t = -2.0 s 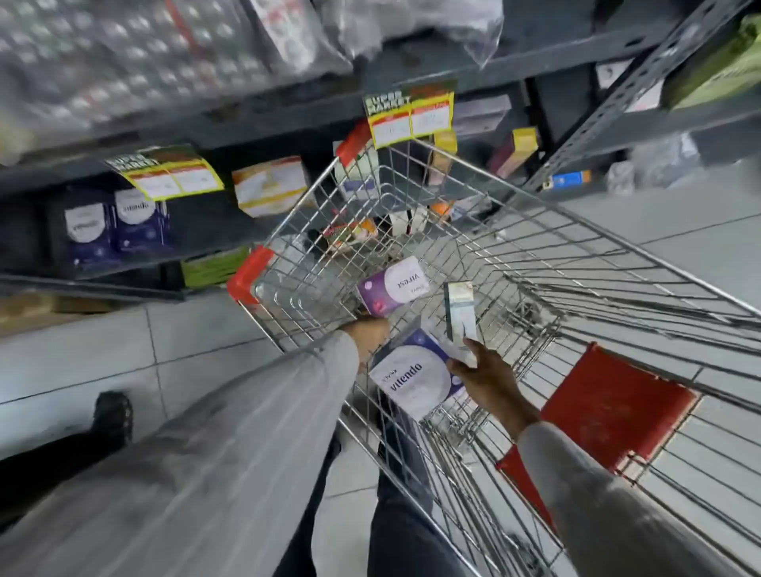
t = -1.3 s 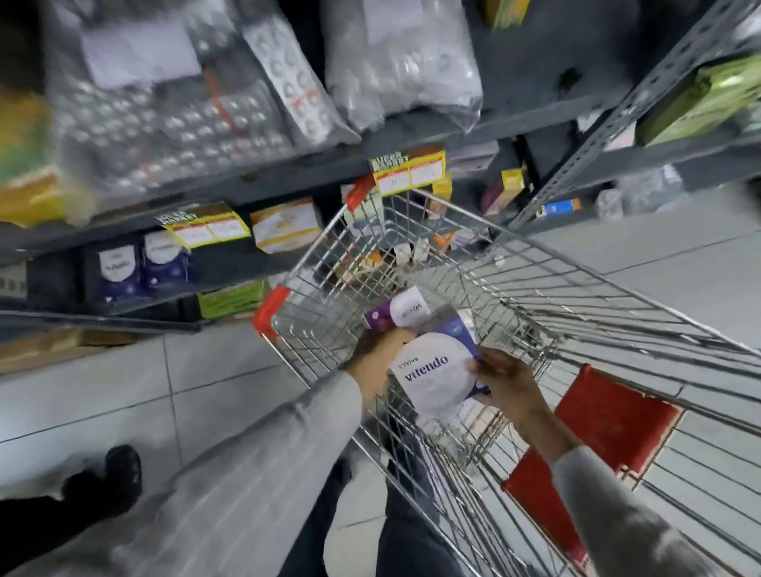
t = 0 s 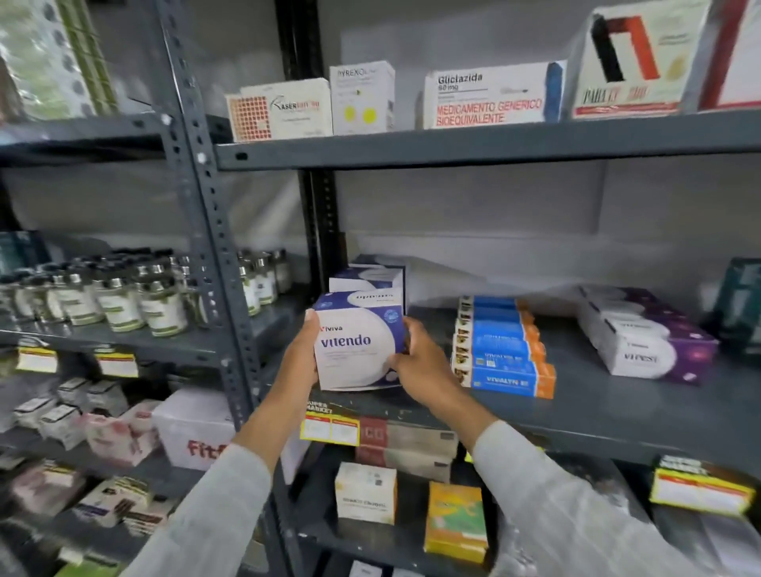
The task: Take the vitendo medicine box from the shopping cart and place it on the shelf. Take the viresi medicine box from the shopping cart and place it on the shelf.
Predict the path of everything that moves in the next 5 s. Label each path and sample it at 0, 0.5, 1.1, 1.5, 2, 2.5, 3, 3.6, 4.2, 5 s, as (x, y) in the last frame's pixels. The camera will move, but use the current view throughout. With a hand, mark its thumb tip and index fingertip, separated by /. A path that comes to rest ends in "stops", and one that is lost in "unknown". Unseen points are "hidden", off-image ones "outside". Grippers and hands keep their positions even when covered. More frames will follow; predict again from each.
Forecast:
white and blue vitendo box: (359, 341) (351, 331) (340, 328) stops
purple and white viresi box: outside outside outside outside outside outside outside (687, 382) (688, 389) (680, 389)
left hand: (313, 310)/(346, 323) (307, 304)/(346, 315) outside outside outside outside (645, 496)/(636, 448) (604, 434)/(588, 399) (609, 435)/(591, 404) outside
right hand: (387, 361)/(393, 317) (367, 354)/(384, 315) outside outside outside outside outside (725, 401)/(729, 356) (746, 406)/(747, 357) outside

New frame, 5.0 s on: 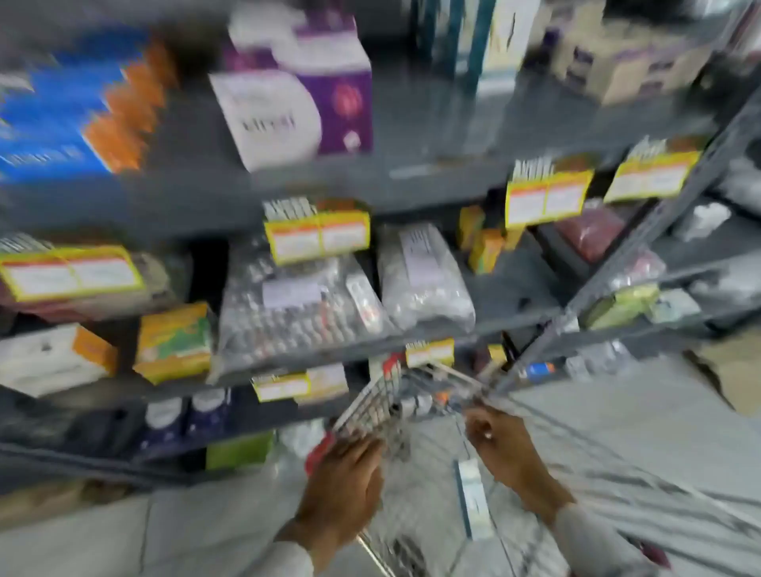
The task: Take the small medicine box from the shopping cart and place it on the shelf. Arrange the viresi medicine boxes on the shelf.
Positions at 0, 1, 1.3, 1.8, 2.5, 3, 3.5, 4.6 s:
purple and white viresi box: (297, 105) (297, 105) (297, 105) (297, 105) (297, 105) (297, 105) (297, 105) (291, 89)
slim teal and white box: (474, 498) (463, 480) (451, 439) (515, 3) (537, 7) (545, 10) outside outside
left hand: (379, 493)/(383, 460) (405, 503)/(401, 474) (383, 436)/(381, 393) (211, 161)/(185, 113) (235, 172)/(216, 138) (232, 174)/(218, 138) (233, 172)/(217, 140) (231, 173)/(209, 131)
right hand: (474, 434)/(462, 423) (468, 517)/(478, 497) (443, 486)/(462, 452) (475, 92)/(532, 34) (482, 89)/(556, 23) (492, 94)/(556, 41) (497, 45)/(539, 9) (256, 103)/(326, 47)

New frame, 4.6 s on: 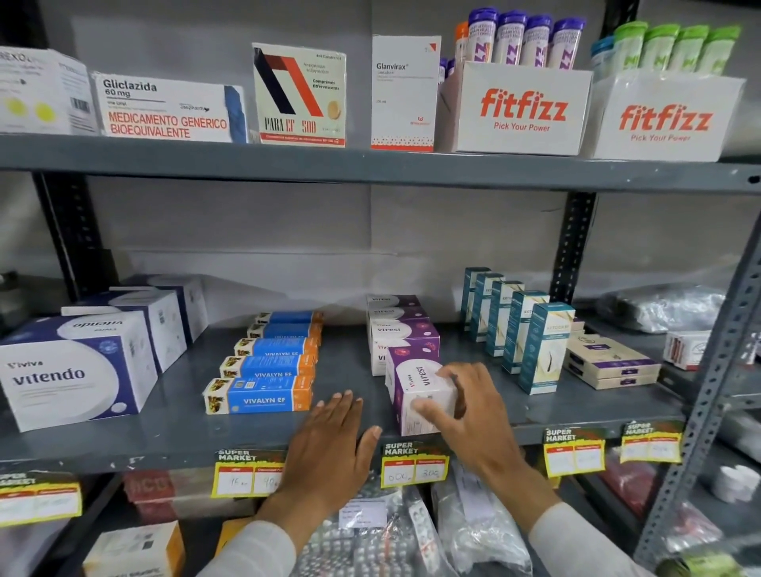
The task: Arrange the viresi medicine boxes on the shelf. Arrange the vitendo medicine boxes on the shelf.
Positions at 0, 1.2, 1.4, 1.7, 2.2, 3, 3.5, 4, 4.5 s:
white and blue vitendo box: (75, 371) (75, 371) (75, 371) (75, 371) (75, 371) (75, 371) (75, 371) (75, 371) (56, 367)
left hand: (376, 426)/(357, 394) (367, 426)/(356, 393) (367, 427)/(356, 394) (368, 426)/(356, 393) (368, 428)/(357, 394) (366, 419)/(357, 388) (138, 451)/(139, 428) (43, 459)/(54, 432) outside/(22, 363)
right hand: (413, 404)/(439, 371) (390, 426)/(454, 377) (399, 411)/(454, 376) (426, 390)/(439, 359) (421, 385)/(444, 355) (424, 385)/(445, 349) (286, 390)/(282, 370) (181, 381)/(183, 355) (70, 357)/(106, 348)

